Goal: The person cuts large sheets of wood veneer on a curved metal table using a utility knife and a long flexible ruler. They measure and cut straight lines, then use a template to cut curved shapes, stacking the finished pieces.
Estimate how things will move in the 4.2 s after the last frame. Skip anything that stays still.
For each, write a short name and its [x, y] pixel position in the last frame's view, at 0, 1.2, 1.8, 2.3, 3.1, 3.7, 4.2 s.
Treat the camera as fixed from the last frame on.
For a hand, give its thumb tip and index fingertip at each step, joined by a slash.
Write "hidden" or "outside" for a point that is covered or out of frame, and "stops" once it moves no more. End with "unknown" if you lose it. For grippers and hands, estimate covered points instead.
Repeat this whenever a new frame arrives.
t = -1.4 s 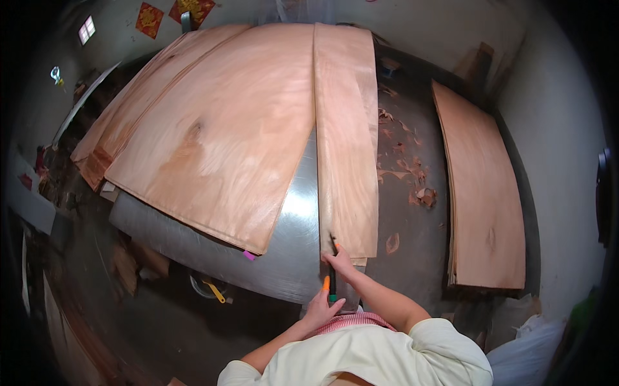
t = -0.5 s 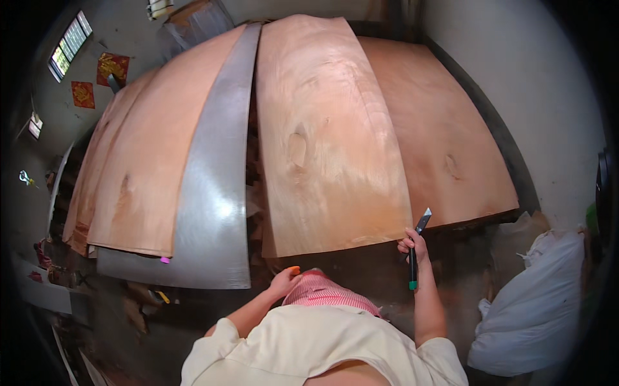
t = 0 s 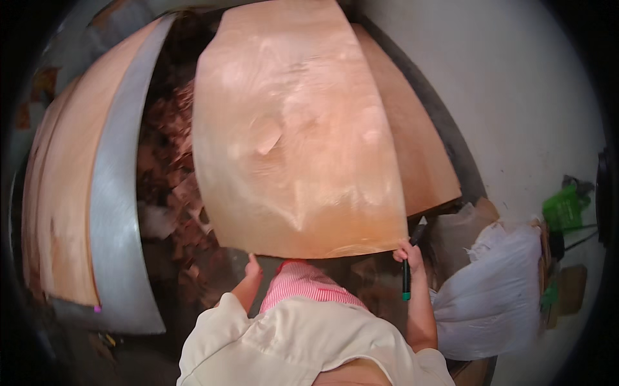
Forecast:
large veneer sheet with leaf-shaped patch: [295, 135] [404, 120] [403, 116] [387, 143] [370, 162] [367, 169] [381, 177]
black utility knife: [417, 234] [471, 183] [464, 182] [461, 189] [454, 192] [450, 194] hidden
long black flexible rod with green end: [406, 278] [475, 208] [470, 203] [467, 209] [460, 210] [455, 213] [453, 214]
left hand: [250, 252]/[258, 265] [345, 216]/[348, 217] [365, 209]/[368, 210] [366, 227]/[370, 226] [349, 234]/[348, 235] [339, 240]/[341, 241] [337, 240]/[340, 241]
right hand: [400, 241]/[400, 242] [466, 187]/[467, 189] [460, 184]/[459, 183] [457, 191]/[457, 190] [450, 195]/[454, 192] [445, 198]/[449, 194] [444, 199]/[445, 195]

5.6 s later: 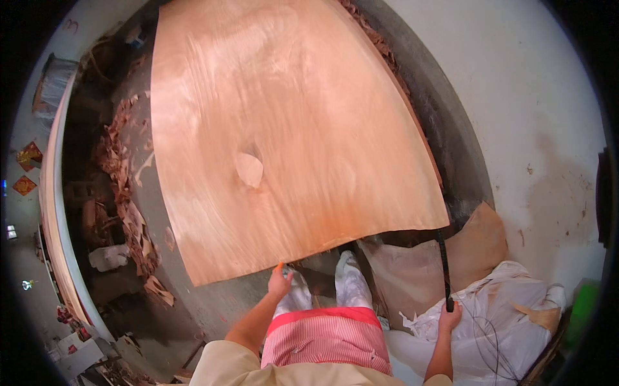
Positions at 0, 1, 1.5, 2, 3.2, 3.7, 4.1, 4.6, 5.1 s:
large veneer sheet with leaf-shaped patch: [285, 135] [212, 129] [63, 317] stops
black utility knife: hidden hidden hidden [218, 324] [106, 309] [102, 307] hidden hidden hidden
long black flexible rod with green end: [444, 262] [309, 112] [187, 213] [106, 280] [83, 305] [81, 305] [83, 315] stops
left hand: [292, 274]/[280, 263] [228, 290]/[221, 279] [229, 351]/[224, 345] outside outside outside outside outside outside
right hand: [446, 303]/[451, 305] [365, 313]/[376, 311] [302, 322]/[309, 319] [218, 329]/[226, 328] [110, 313]/[113, 314] [107, 311]/[108, 312] [110, 323]/[112, 324] [112, 323]/[114, 325] [111, 319]/[113, 319]

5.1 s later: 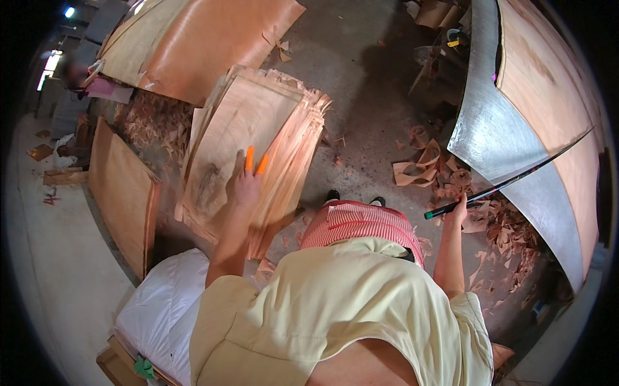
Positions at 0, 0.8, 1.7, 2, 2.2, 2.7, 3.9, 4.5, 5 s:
black utility knife: hidden [468, 198] [469, 206] [473, 180] [480, 172] [492, 186] [504, 176] [489, 207] [474, 263]
long black flexible rod with green end: [521, 177] [516, 174] [513, 170] [520, 155] [530, 147] [547, 149] [550, 149] [545, 175] [538, 231]
large veneer sheet with knot hole: [551, 111] [551, 111] [551, 111] [551, 111] [551, 111] [551, 111] [549, 104] [551, 109] [550, 148]
bunch of veneer offcuts: [237, 145] [187, 133] [188, 143] [214, 115] [214, 115] hidden hidden hidden hidden
left hand: [256, 174]/[257, 160] [154, 167]/[155, 162] [231, 134]/[233, 132] [352, 139]/[353, 134] [370, 123]/[371, 120] [467, 85]/[470, 75] [513, 60]/[508, 63] [500, 103]/[499, 108] [476, 170]/[466, 173]
right hand: [465, 193]/[462, 197] [464, 187]/[459, 192] [461, 190]/[458, 195] [468, 172]/[461, 175] [476, 161]/[469, 162] [487, 175]/[481, 176] [497, 165]/[491, 165] [486, 194]/[480, 196] [473, 252]/[467, 252]

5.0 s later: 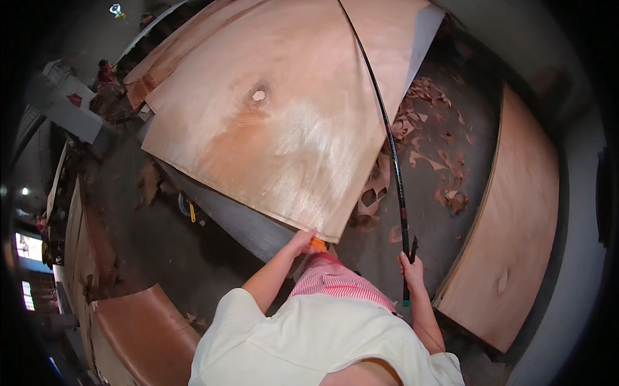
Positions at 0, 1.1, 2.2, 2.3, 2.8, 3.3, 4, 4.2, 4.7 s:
black utility knife: [413, 250] [415, 144] [407, 52] [409, 55] [452, 125] [466, 127] [366, 99] [383, 90] [400, 102]
long black flexible rod with green end: [391, 140] [264, 60] [264, 60] [264, 60] [264, 60] [264, 60] [264, 60] [264, 60] [336, 127]
large veneer sheet with knot hole: [295, 106] [339, 59] [348, 42] [346, 44] [370, 85] [367, 111] [324, 120] [324, 115] [315, 101]
left hand: [317, 230]/[321, 240] [378, 158]/[372, 134] [352, 148]/[348, 145] [351, 160]/[347, 158] [378, 232]/[376, 228] [410, 235]/[403, 234] [338, 172]/[315, 179] [367, 164]/[344, 171] [301, 172]/[318, 166]
right hand: [401, 252]/[400, 259] [413, 145]/[409, 152] [401, 48]/[401, 52] [403, 52]/[403, 56] [448, 108]/[447, 111] [463, 126]/[460, 126] [368, 95]/[353, 92] [384, 88]/[369, 85] [405, 102]/[392, 97]

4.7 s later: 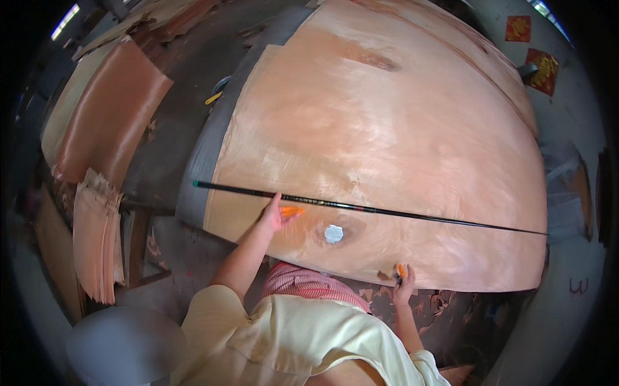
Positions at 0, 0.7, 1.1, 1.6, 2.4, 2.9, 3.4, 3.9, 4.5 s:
black utility knife: [399, 278] [340, 295] [310, 300] hidden hidden hidden hidden [311, 317] [329, 307]
long black flexible rod with green end: [363, 208] [392, 77] stops
small rectangular veneer piece: [95, 239] [95, 239] [95, 239] [95, 239] [82, 253] [66, 246] [43, 234] [83, 202] [285, 103]
left hand: [279, 193]/[295, 208] [284, 140]/[289, 144] [240, 256]/[244, 255] [188, 289]/[188, 285] [104, 256]/[96, 249] [63, 248]/[64, 250] [29, 219]/[28, 215] [59, 160]/[60, 151] [208, 120]/[214, 119]
right hand: [401, 284]/[403, 268] [339, 302]/[340, 287] [309, 306]/[309, 298] [286, 302]/[286, 297] [224, 280]/[225, 279] [243, 294]/[243, 289] [266, 297]/[266, 293] [309, 318]/[307, 317] [325, 308]/[324, 305]

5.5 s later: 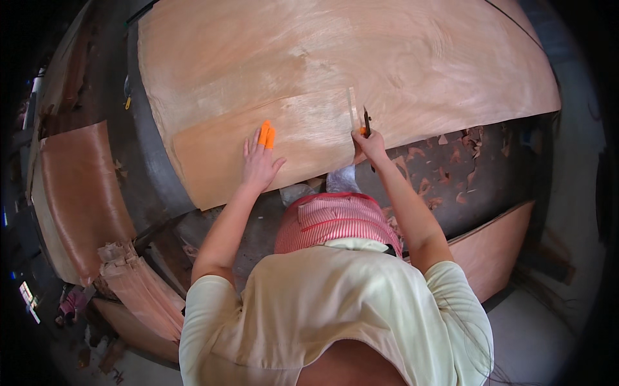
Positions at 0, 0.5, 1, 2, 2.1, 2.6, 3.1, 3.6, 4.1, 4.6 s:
black utility knife: [367, 124] [343, 164] [344, 127] [336, 142] [349, 128] [307, 113] [326, 105] [361, 135] [376, 102] [359, 104]
small rectangular veneer piece: [271, 145] [267, 152] [274, 140] [261, 141] [262, 139] [257, 143] [259, 145] [274, 144] [280, 136] [273, 143]
left hand: [284, 160]/[272, 133] [276, 168]/[263, 144] [287, 147]/[271, 124] [292, 130]/[266, 115] [293, 131]/[266, 115] [293, 131]/[266, 115] [294, 129]/[276, 112] [299, 130]/[297, 112] [296, 131]/[296, 112] [295, 128]/[287, 108]
right hand: [353, 132]/[357, 136] [342, 155]/[341, 147] [345, 130]/[348, 126] [351, 150]/[345, 142] [364, 127]/[360, 125] [328, 103]/[314, 105] [347, 104]/[332, 104] [376, 149]/[370, 140] [366, 115]/[373, 110] [358, 114]/[363, 110]

